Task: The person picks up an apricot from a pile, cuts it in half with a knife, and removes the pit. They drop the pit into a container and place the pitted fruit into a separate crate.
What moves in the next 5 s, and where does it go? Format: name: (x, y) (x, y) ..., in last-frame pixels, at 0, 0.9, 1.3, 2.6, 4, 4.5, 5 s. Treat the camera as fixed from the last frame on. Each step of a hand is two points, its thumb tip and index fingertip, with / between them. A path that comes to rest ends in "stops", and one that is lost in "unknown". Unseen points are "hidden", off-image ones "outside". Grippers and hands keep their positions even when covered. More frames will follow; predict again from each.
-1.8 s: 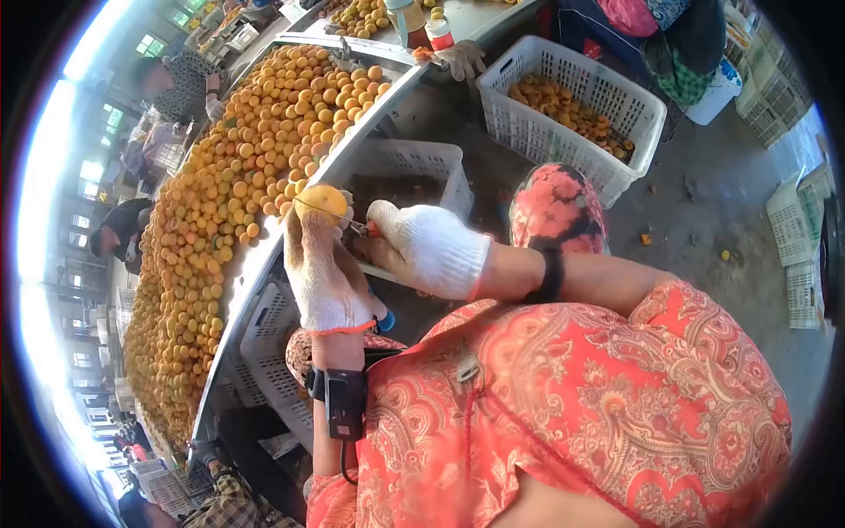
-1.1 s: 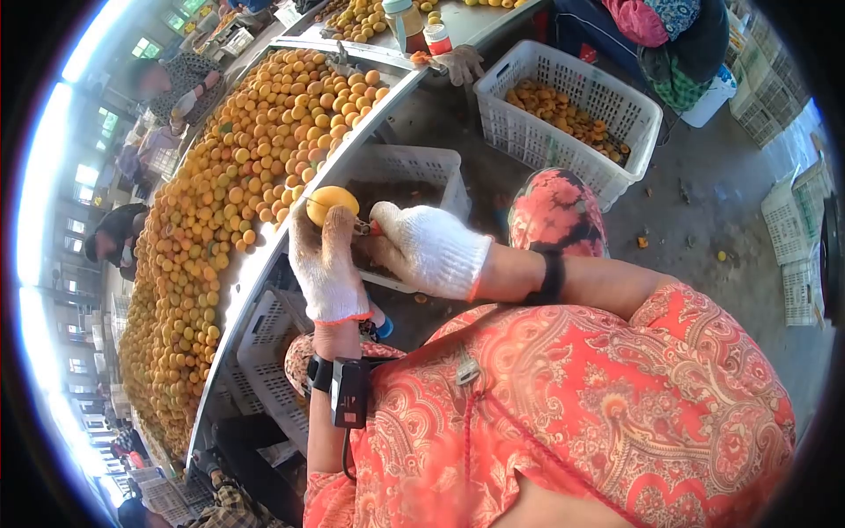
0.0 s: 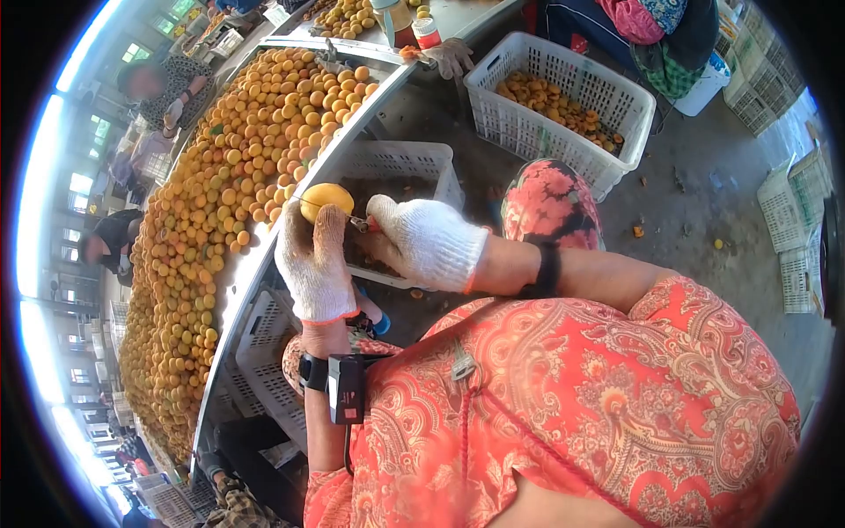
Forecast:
red-handled knife: (357, 222) (370, 155) (331, 173) (286, 244) (252, 496) (259, 482) (266, 468)
yellow apricot: (326, 203) (331, 220) (345, 226) hidden (277, 490) outside outside
left hand: (322, 203)/(325, 196) (321, 219)/(334, 210) (359, 228)/(356, 219) (285, 246)/(324, 224) (263, 481)/(271, 476) outside outside
right hand: (366, 241)/(382, 227) (363, 202)/(392, 188) (320, 205)/(348, 206) (305, 256)/(311, 241) (287, 503)/(267, 485) (242, 411)/(259, 408) (244, 469)/(258, 475)

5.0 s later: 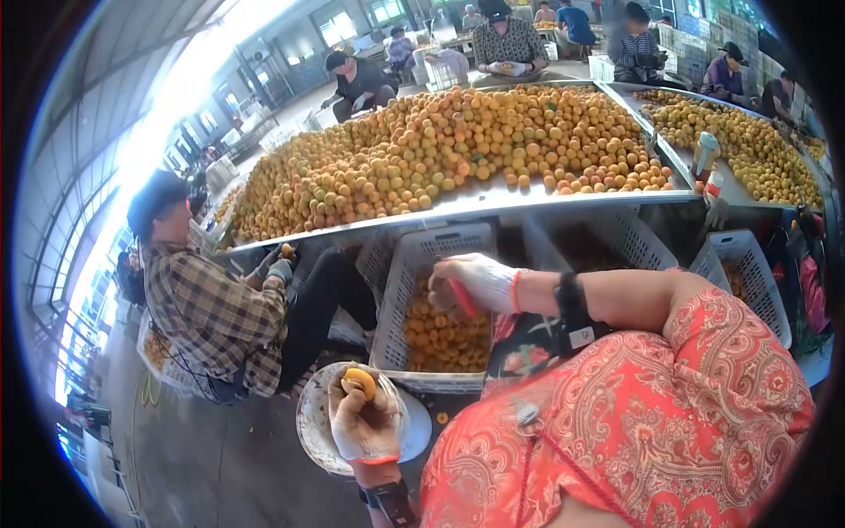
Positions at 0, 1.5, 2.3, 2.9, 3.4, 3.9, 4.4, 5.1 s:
red-handled knife: (456, 288) (695, 193) (694, 183) (675, 185) (673, 188) (626, 235) (620, 236) (607, 214)
yellow apricot: (358, 384) (597, 266) (625, 256) (623, 262) (629, 253) (621, 260) (610, 248) (597, 236)
left hand: (358, 394)/(349, 366) (610, 278)/(600, 243) (640, 267)/(632, 243) (634, 277)/(633, 248) (641, 270)/(639, 249) (618, 231)/(629, 254) (610, 236)/(621, 246) (591, 222)/(601, 230)
right hand: (436, 268)/(434, 285) (659, 192)/(644, 226) (667, 171)/(676, 218) (651, 176)/(667, 209) (655, 174)/(663, 203) (632, 259)/(623, 240) (615, 248)/(621, 243) (609, 224)/(613, 219)

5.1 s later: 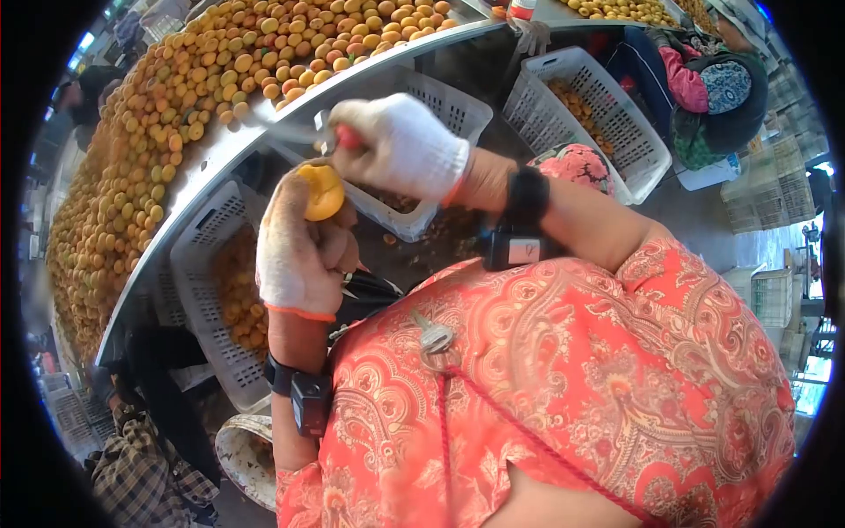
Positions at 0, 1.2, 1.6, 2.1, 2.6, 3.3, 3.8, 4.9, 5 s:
red-handled knife: (326, 135) (426, 99) (438, 88) (406, 96) (418, 106) (411, 108) (417, 104) (369, 54) (370, 52)
orange apricot: hidden hidden hidden (374, 67) (363, 74) (374, 59) (381, 77) (359, 91) (362, 94)
left hand: (293, 179)/(325, 170) (283, 88)/(279, 82) (294, 71)/(288, 67) (380, 81)/(366, 49) (382, 90)/(358, 57) (372, 52)/(378, 53) (393, 83)/(387, 81) (357, 91)/(362, 80) (363, 91)/(366, 75)
right hand: (335, 152)/(343, 136) (437, 115)/(437, 112) (440, 103)/(446, 103) (411, 112)/(416, 114) (417, 128)/(426, 131) (408, 128)/(420, 130) (423, 124)/(417, 127) (359, 69)/(355, 80) (359, 66)/(351, 74)

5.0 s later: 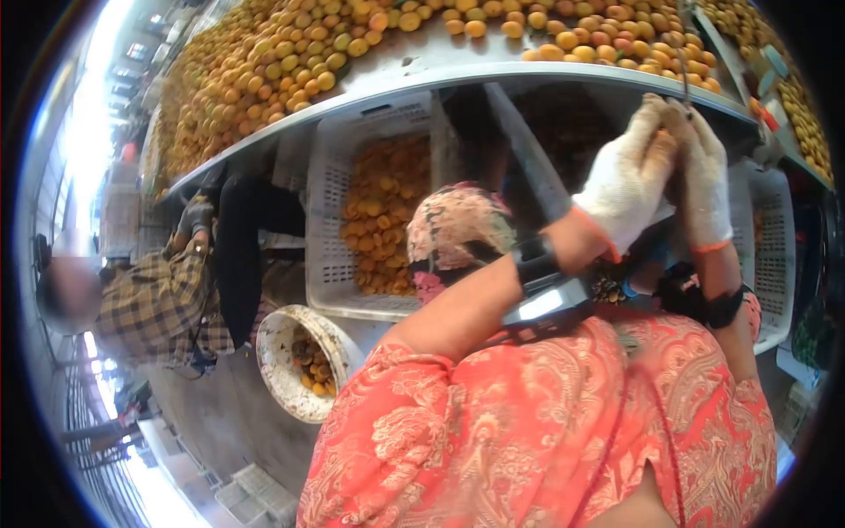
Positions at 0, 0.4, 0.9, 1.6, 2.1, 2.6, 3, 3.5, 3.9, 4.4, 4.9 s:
red-handled knife: (688, 103) (699, 154) (820, 240) hidden hidden (814, 231) (787, 209) (713, 165) (704, 157) (674, 166) (675, 167)
orange apricot: (661, 140) (675, 175) (690, 228) (718, 278) (706, 286) (684, 193) (659, 148) (696, 167) (643, 164) hidden hidden
left hand: (667, 142)/(672, 123) (670, 149)/(685, 173) (706, 187)/(717, 193) (735, 233)/(735, 255) (729, 221)/(734, 244) (695, 152)/(701, 169) (667, 149)/(671, 115) (701, 162)/(701, 139) (652, 140)/(661, 130) (527, 43)/(525, 30) (555, 46)/(559, 38)
right hand: (673, 110)/(653, 102) (686, 173)/(696, 170) (812, 225)/(794, 232) unknown

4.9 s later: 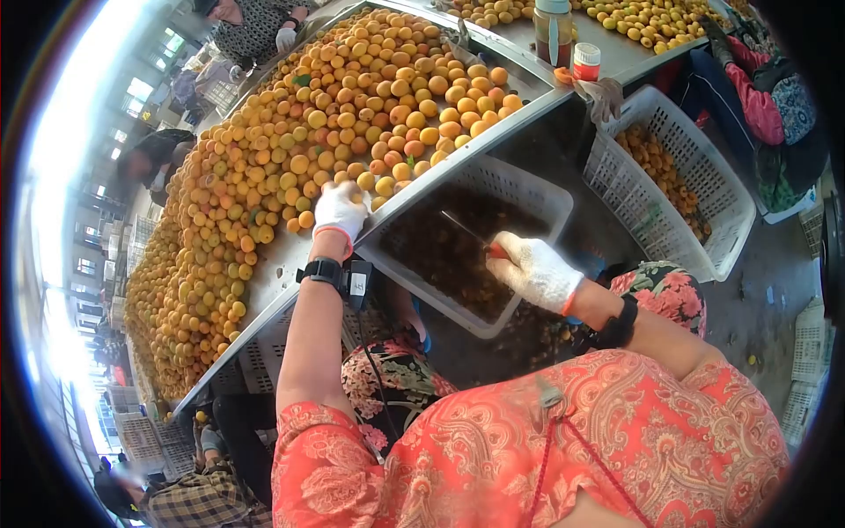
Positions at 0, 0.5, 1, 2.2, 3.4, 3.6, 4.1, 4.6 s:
red-handled knife: (486, 246) (465, 309) (466, 376) (467, 337) (520, 280) (527, 282) (450, 341) (511, 291)
orange apricot: hidden (385, 306) (398, 363) (421, 321) (482, 333) (480, 330) (485, 347) (490, 364)
left hand: (357, 203)/(359, 190) (384, 330)/(384, 262) (411, 387)/(390, 322) (380, 331)/(422, 297) (476, 343)/(495, 326) (445, 314)/(474, 318) (419, 315)/(447, 302) (469, 357)/(479, 312)
right hand: (491, 263)/(497, 255) (470, 329)/(475, 324) (468, 406)/(481, 384) (457, 369)/(481, 343) (498, 330)/(500, 322) (510, 321)/(511, 317) (459, 363)/(461, 340) (490, 327)/(486, 334)

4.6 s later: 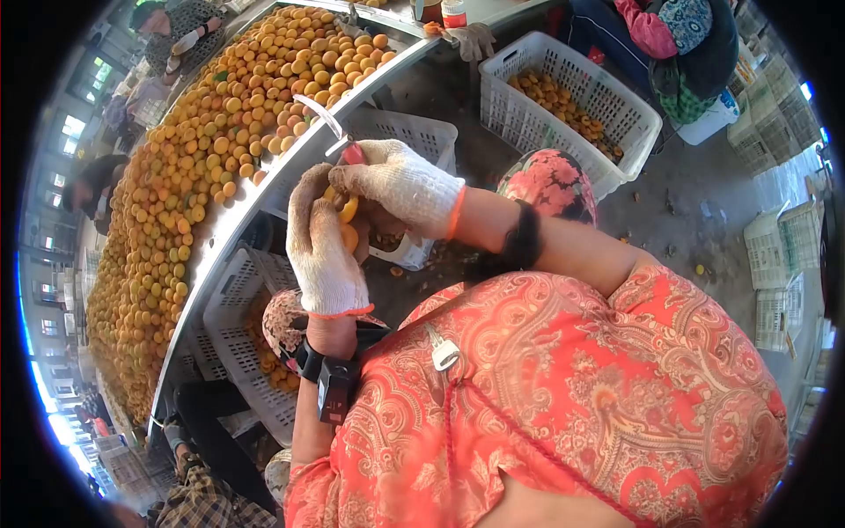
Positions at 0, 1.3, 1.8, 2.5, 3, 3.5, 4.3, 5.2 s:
red-handled knife: (343, 141) (375, 154) (374, 161) (338, 175) (335, 188) hidden hidden hidden
orange apricot: (345, 211) (217, 331) hidden hidden hidden hidden hidden hidden
orange apricot: hidden hidden hidden (275, 156) (284, 168) (366, 121) hidden hidden
left hand: (322, 200)/(331, 172) (201, 321)/(208, 316) (239, 193)/(237, 184) (263, 159)/(272, 141) (278, 178)/(281, 152) (353, 126)/(351, 123) (569, 114)/(570, 122) (741, 166)/(728, 165)
right hand: (333, 173)/(334, 182) (370, 176)/(380, 173) (373, 178)/(383, 178) (338, 191)/(347, 188) (336, 209)/(351, 200) (400, 186)/(405, 185) (526, 182)/(530, 173) (564, 200)/(563, 186)

